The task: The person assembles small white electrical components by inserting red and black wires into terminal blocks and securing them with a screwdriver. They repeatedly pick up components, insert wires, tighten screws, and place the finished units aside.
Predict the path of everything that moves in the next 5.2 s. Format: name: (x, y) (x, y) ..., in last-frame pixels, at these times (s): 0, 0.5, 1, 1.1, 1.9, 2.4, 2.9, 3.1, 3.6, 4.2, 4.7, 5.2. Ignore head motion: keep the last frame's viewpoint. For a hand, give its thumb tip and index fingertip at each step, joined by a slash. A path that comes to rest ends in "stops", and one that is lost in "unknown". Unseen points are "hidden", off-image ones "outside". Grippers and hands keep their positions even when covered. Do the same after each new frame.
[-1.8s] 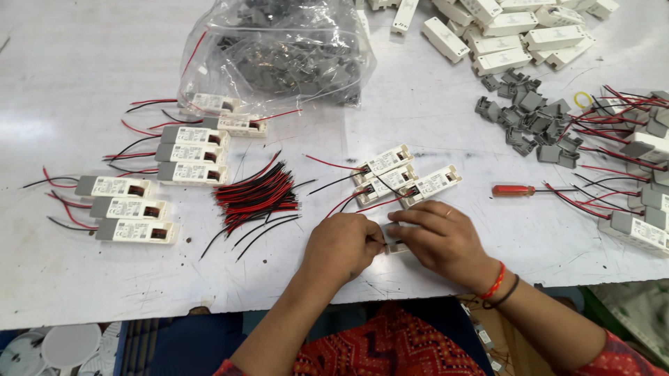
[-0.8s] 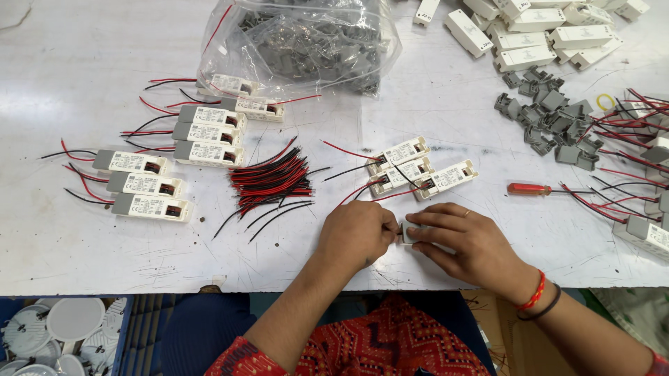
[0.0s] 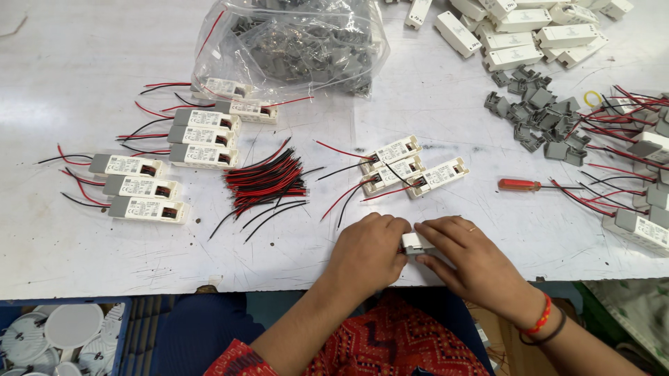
white driver module with red and black wires: (429, 244) (431, 240) (440, 240) (447, 248) (442, 234) outside outside outside outside hidden hidden hidden
white driver module with red and black wires: (437, 178) (437, 178) (437, 178) (437, 178) (437, 178) (437, 178) (437, 178) (437, 178) (436, 170) (421, 203) (425, 207) (425, 214)
grey plastic end cap: (414, 251) (415, 245) (454, 229) (464, 239) (599, 204) (668, 186) outside outside outside hidden hidden hidden
grey plastic end cap: hidden hidden hidden hidden hidden hidden hidden (550, 143) (462, 160) (448, 199) (449, 202) (406, 214)
left hand: (402, 257)/(405, 234) (406, 253)/(408, 229) (442, 265)/(423, 217) (436, 271)/(423, 225) (426, 262)/(417, 227) (393, 223)/(388, 200) (380, 202)/(380, 196) (387, 206)/(380, 196) (410, 204)/(434, 178) (384, 212)/(388, 212) (382, 218)/(388, 218) (386, 218)/(390, 218)
right hand: (422, 260)/(419, 226) (421, 252)/(422, 224) (482, 219)/(445, 218) (512, 195)/(456, 219) (499, 181)/(453, 195) (661, 223)/outside (571, 158)/(592, 141) (527, 151)/(544, 135) (463, 180)/(467, 159) (432, 221)/(428, 190) (459, 223)/(467, 191) (409, 233)/(402, 211)

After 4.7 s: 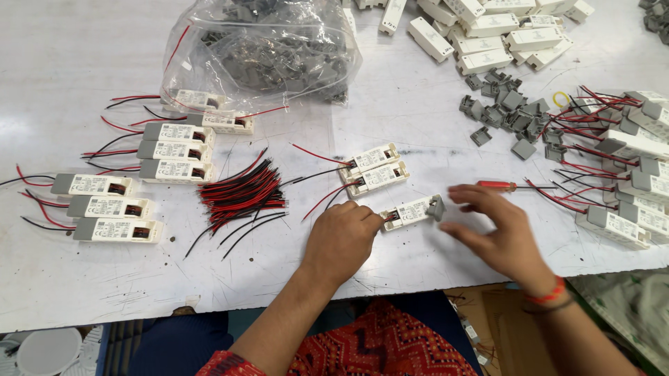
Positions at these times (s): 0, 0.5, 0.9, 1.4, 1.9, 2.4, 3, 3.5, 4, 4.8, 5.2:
white driver module with red and black wires: (411, 213) (410, 221) (411, 222) (412, 232) (409, 237) (412, 230) (434, 241) (649, 212) (667, 203) outside outside
white driver module with red and black wires: (377, 179) (377, 179) (377, 179) (377, 179) (377, 179) (377, 179) (377, 179) (377, 179) (377, 179) (410, 225) (383, 235)
grey plastic end cap: (435, 208) (394, 223) (392, 222) (398, 239) (391, 242) (426, 217) (538, 213) (621, 210) (647, 198) outside outside
grey plastic end cap: hidden hidden hidden hidden hidden hidden hidden hidden hidden (574, 131) (423, 198)
left hand: (370, 227)/(376, 227) (373, 227)/(378, 227) (378, 229)/(378, 225) (392, 249)/(387, 226) (393, 253)/(388, 235) (424, 256)/(385, 208) (419, 262)/(407, 254) (419, 253)/(410, 226) (360, 194)/(360, 170) (379, 227)/(378, 223) (366, 239)/(365, 228)
right hand: (446, 229)/(452, 197) (397, 241)/(389, 220) (400, 241)/(393, 222) (407, 251)/(408, 216) (403, 248)/(404, 226) (452, 215)/(424, 211) (495, 165)/(447, 206) (616, 221)/(649, 195) (651, 215)/(656, 190) (562, 139)/(576, 124) (415, 212)/(411, 190)

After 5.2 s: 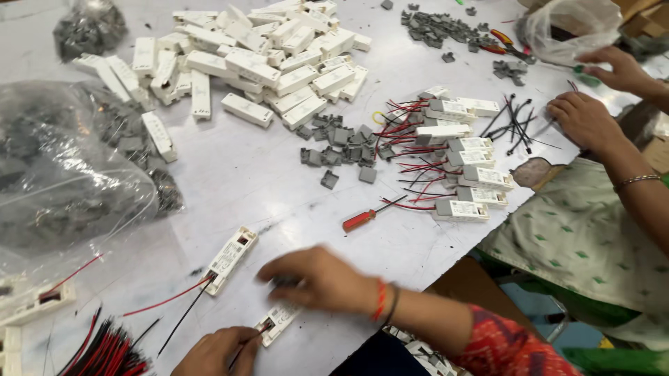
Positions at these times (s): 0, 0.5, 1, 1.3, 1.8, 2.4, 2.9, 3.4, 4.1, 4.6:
white driver module with red and black wires: (281, 319) (286, 311) (297, 310) (302, 313) (299, 310) (299, 311) (310, 312) (301, 302) (294, 317) (282, 309)
grey plastic end cap: (284, 280) (279, 295) (273, 313) (272, 332) (268, 331) (270, 330) (278, 327) (283, 320) (276, 336) (285, 302)
left hand: (258, 341)/(253, 329) (258, 336)/(249, 334) (267, 342)/(262, 337) (267, 341)/(269, 335) (267, 342)/(266, 335) (276, 350)/(265, 330) (274, 341)/(266, 328) (289, 335)/(276, 314) (286, 351)/(273, 333) (296, 336)/(266, 305)
right hand: (282, 298)/(269, 278) (279, 344)/(261, 321) (282, 339)/(275, 314) (292, 346)/(276, 330) (287, 345)/(273, 331) (286, 333)/(276, 327) (288, 325)/(280, 314) (302, 330)/(276, 302) (299, 328)/(289, 307) (302, 274)/(280, 292)

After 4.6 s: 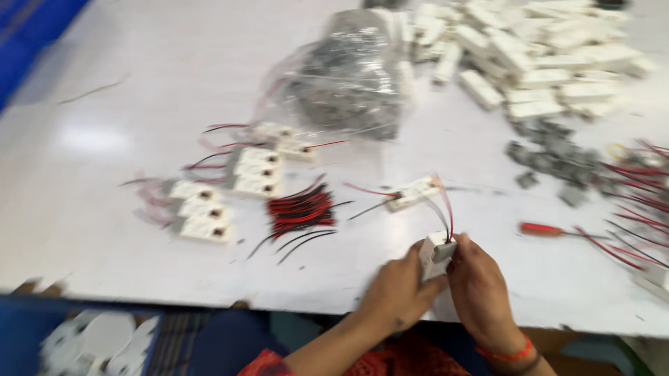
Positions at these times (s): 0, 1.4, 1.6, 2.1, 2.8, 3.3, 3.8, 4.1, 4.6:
white driver module with red and black wires: (435, 257) outside outside outside hidden hidden hidden hidden hidden
white driver module with red and black wires: (413, 193) (418, 195) (422, 210) (440, 236) (438, 251) (437, 255) (439, 258) (439, 265) (440, 274)
grey plastic end cap: (444, 252) outside outside outside hidden hidden hidden hidden hidden
grey plastic end cap: hidden hidden hidden (582, 186) (419, 255) (418, 254) (422, 257) (418, 261) (422, 271)
left hand: (445, 281)/(425, 245) (396, 222)/(398, 206) (402, 233)/(407, 227) (417, 262)/(416, 258) (404, 261)/(404, 261) (397, 256)/(400, 257) (407, 258)/(405, 256) (424, 276)/(414, 253) (416, 288)/(412, 261)
right hand: (470, 241)/(440, 243) outside outside (554, 191)/(593, 197) (424, 268)/(420, 252) (426, 272)/(418, 253) (432, 274)/(424, 257) (429, 279)/(423, 260) (431, 287)/(423, 261)

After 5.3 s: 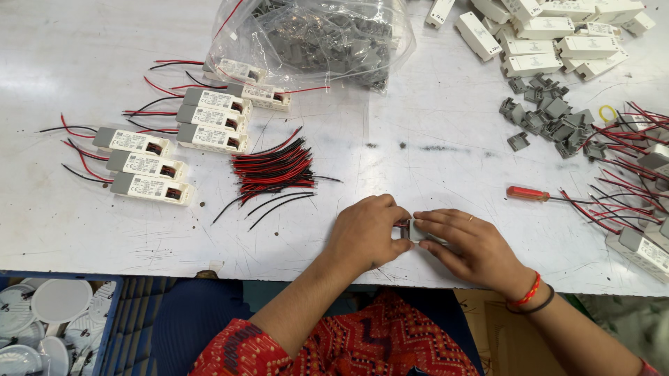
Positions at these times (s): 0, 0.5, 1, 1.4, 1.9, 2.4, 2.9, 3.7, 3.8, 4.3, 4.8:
white driver module with red and black wires: (432, 233) (432, 231) (430, 232) (437, 215) (445, 237) (439, 225) (661, 271) hidden hidden hidden hidden
grey plastic end cap: (415, 231) (418, 236) (411, 234) (432, 214) (497, 227) (566, 241) (637, 256) hidden hidden hidden hidden
left hand: (412, 247)/(404, 224) (414, 242)/(410, 227) (410, 245)/(411, 220) (434, 226)/(417, 174) (430, 260)/(430, 211) (426, 244)/(421, 190) (436, 296)/(440, 236) (542, 349)/(546, 335) (494, 322)/(495, 303) (372, 272)/(365, 252) (385, 275)/(371, 247)
right hand: (427, 246)/(419, 222) (425, 249)/(428, 212) (423, 243)/(423, 217) (446, 217)/(438, 197) (515, 169)/(465, 210) (487, 171)/(444, 188) (630, 282)/(654, 251) (575, 117)/(599, 103) (554, 82)/(582, 61) (484, 52)/(523, 34) (405, 100)/(433, 63)

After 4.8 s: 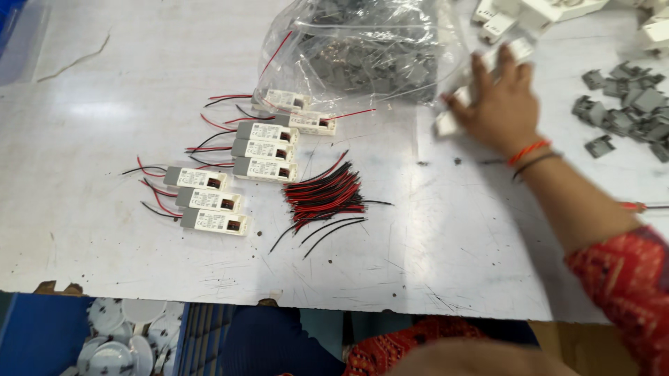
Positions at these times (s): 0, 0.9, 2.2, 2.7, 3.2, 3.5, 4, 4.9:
white driver module without wires: hidden (458, 256) (473, 255) (480, 262) (463, 172) (456, 150) (443, 179) (453, 197)
white driver module without wires: hidden (467, 226) (472, 228) (480, 248) (465, 190) (460, 173) (455, 197) (457, 218)
white driver module without wires: (458, 113) (476, 207) (476, 207) (487, 238) (472, 208) (468, 198) (463, 219) (461, 241)
white driver module without wires: hidden (477, 142) (470, 185) (473, 213) (467, 216) (464, 215) (466, 240) (463, 267)
left hand: (429, 310)/(413, 277) (441, 273)/(430, 210) (489, 261)/(444, 158) (461, 278)/(453, 184) (474, 223)/(433, 117) (485, 261)/(486, 152) (482, 260)/(453, 170) (356, 200)/(353, 187)
right hand: (446, 101)/(477, 57) (484, 159)/(467, 133) (497, 258)/(517, 154) (513, 282)/(469, 192) (500, 170)/(464, 195) (489, 141)/(460, 193) (474, 179)/(498, 226) (623, 213)/(626, 189)

